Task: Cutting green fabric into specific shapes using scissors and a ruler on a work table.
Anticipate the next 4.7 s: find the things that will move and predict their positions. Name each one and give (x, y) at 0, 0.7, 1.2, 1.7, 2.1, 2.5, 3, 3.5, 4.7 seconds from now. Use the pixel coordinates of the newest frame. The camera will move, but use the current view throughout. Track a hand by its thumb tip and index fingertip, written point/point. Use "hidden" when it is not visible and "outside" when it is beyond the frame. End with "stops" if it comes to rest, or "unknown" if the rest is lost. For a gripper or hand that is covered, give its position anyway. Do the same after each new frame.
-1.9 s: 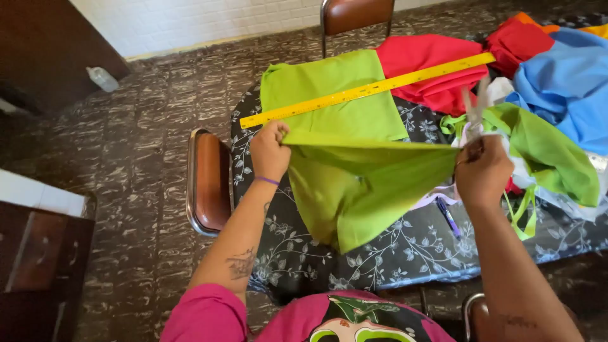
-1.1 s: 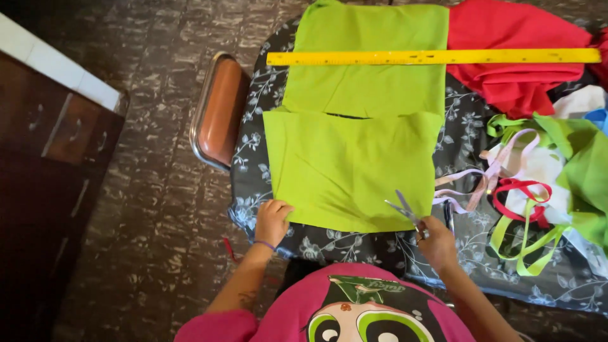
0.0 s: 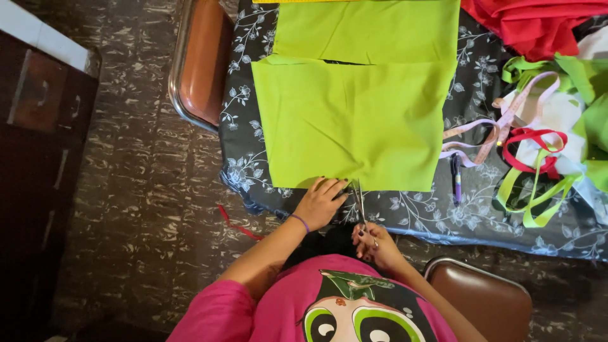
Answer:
metal scissors: (361, 211) (357, 205) (357, 197) (356, 198) (358, 198) (358, 180) (358, 182) (359, 185) (359, 168)
right hand: (358, 229)/(356, 232) (349, 220)/(348, 225) (349, 210)/(349, 219) (346, 212)/(348, 219) (350, 211)/(351, 220) (351, 191)/(349, 206) (350, 195)/(353, 208) (349, 201)/(353, 207) (351, 177)/(357, 192)

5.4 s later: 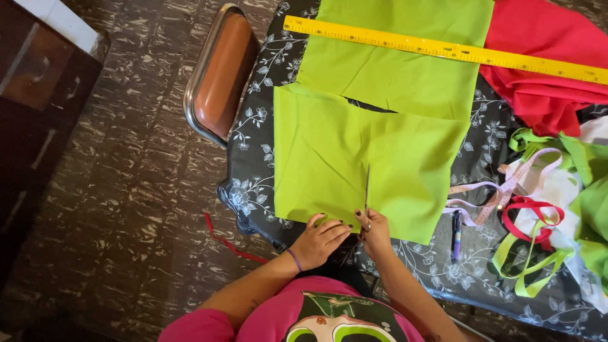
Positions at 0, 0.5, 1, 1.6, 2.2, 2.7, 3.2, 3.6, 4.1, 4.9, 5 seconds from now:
metal scissors: (367, 199) (367, 192) (369, 185) (370, 183) (371, 172) (370, 176) (372, 170) stops
left hand: (338, 236)/(351, 232) (338, 236)/(351, 232) (340, 237)/(351, 234) (338, 238)/(351, 233) (337, 241)/(350, 235) (336, 242)/(348, 235) (338, 245)/(349, 240) (337, 245)/(348, 242) (338, 246)/(347, 243) (370, 126)/(374, 103) (373, 128)/(376, 108)
right hand: (357, 208)/(357, 219) (359, 202)/(360, 214) (358, 195)/(360, 207) (362, 192)/(367, 204) (363, 179)/(376, 195) (360, 184)/(376, 198) (367, 175)/(376, 190) (366, 170)/(377, 186) (365, 171)/(376, 185) (369, 189)/(367, 191) (367, 190)/(366, 192)

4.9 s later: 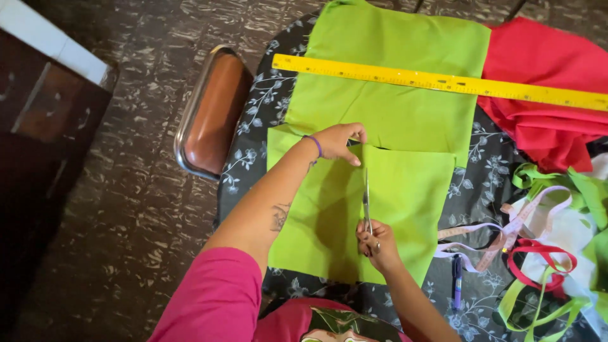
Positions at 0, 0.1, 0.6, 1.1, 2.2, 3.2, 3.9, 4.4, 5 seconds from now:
lime green fabric panel: (357, 211) (358, 211) (359, 208) (360, 207) (359, 209) (359, 211) (352, 206) outside (472, 316)
metal scissors: (367, 209) (369, 205) (374, 204) (375, 207) (379, 200) (453, 252) (450, 300) stops
left hand: (359, 167)/(363, 142) (362, 168)/(366, 146) (361, 165)/(378, 156) (362, 168)/(380, 156) (370, 177)/(395, 157) (327, 152)/(326, 119) (307, 222)/(309, 220) (197, 184)/(216, 165) (463, 296)/(468, 281)
right hand: (359, 232)/(359, 232) (358, 234)/(358, 234) (359, 237)/(359, 236) (355, 239)/(361, 239) (356, 230)/(361, 227) (427, 256)/(447, 259) (410, 249)/(415, 252) outside outside

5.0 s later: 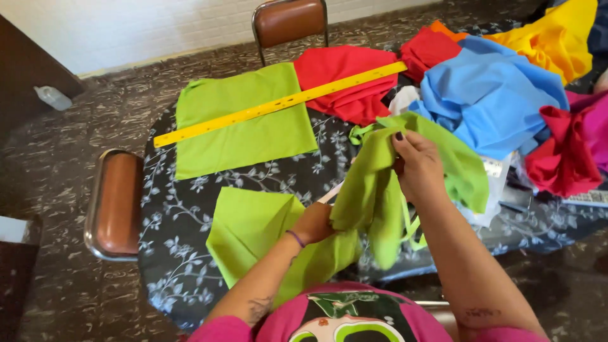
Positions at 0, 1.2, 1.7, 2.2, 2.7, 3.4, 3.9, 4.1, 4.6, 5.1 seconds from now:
lime green fabric panel: (328, 233) (367, 209) (313, 217) (285, 193) (289, 188) (267, 196) (276, 212) (283, 226) (289, 232) (281, 210)
left hand: (341, 230)/(341, 219) (348, 183)/(345, 167) (292, 171)/(283, 154) (208, 145)/(193, 145) (158, 156)/(151, 167) (203, 119)/(201, 111) (231, 228)/(234, 228) (248, 266)/(243, 250) (250, 237)/(242, 237) (222, 221)/(204, 200)
right hand: (399, 140)/(392, 140) (367, 159)/(361, 157) (375, 182)/(397, 180) (373, 153)/(379, 151) (373, 148)/(383, 141) (325, 109)/(321, 103) (325, 206)/(323, 206) (327, 241)/(329, 227) (326, 222)/(336, 213) (342, 200)/(344, 195)

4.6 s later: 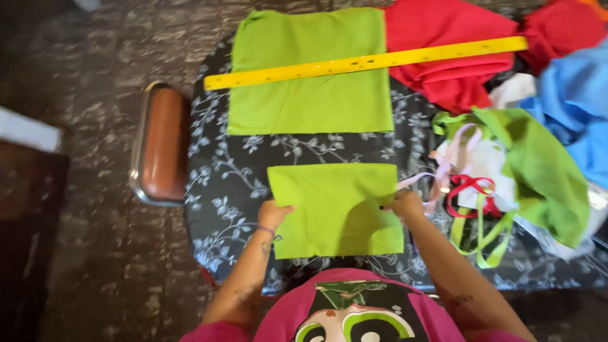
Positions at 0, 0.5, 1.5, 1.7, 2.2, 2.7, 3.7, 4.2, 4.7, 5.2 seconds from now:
lime green fabric panel: (335, 209) (348, 196) (364, 202) (376, 211) (376, 211) (376, 211) (376, 211) hidden hidden hidden
green fabric remnant: (541, 171) (541, 171) (547, 165) (545, 157) (591, 176) outside (511, 170) (378, 186) (378, 194) (381, 204)
left hand: (298, 209)/(287, 205) (287, 199)/(269, 171) (317, 201)/(304, 189) (342, 193)/(334, 180) (509, 202)/(520, 115) (575, 308)/(594, 274) (393, 74)/(388, 40) (331, 112)/(334, 107) (326, 134)/(325, 128) (418, 194)/(417, 181)
right hand: (381, 210)/(392, 202) (426, 204)/(429, 199) (523, 199)/(522, 192) (558, 180)/(560, 176) outside outside outside (460, 131)/(462, 121) (457, 148)/(460, 139) (424, 190)/(427, 179)

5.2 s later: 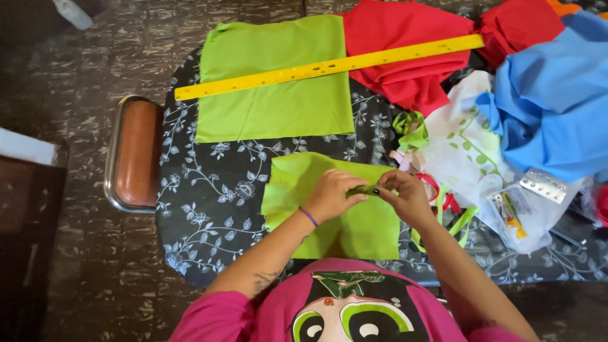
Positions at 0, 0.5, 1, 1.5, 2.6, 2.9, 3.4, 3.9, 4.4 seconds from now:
left hand: (367, 196)/(368, 183) (375, 204)/(378, 202) (385, 216)/(387, 216) (383, 197)/(383, 193) (360, 164)/(359, 160) (377, 213)/(379, 212) (374, 218)/(378, 216) (369, 216)/(372, 211) (365, 225)/(365, 214)
right hand: (377, 191)/(379, 181) (383, 213)/(387, 206) (396, 204)/(393, 203) (502, 209)/(505, 207) (375, 217)/(375, 215) (379, 221)/(376, 219) (380, 226)/(378, 225) (391, 233)/(400, 216) (464, 221)/(460, 221)

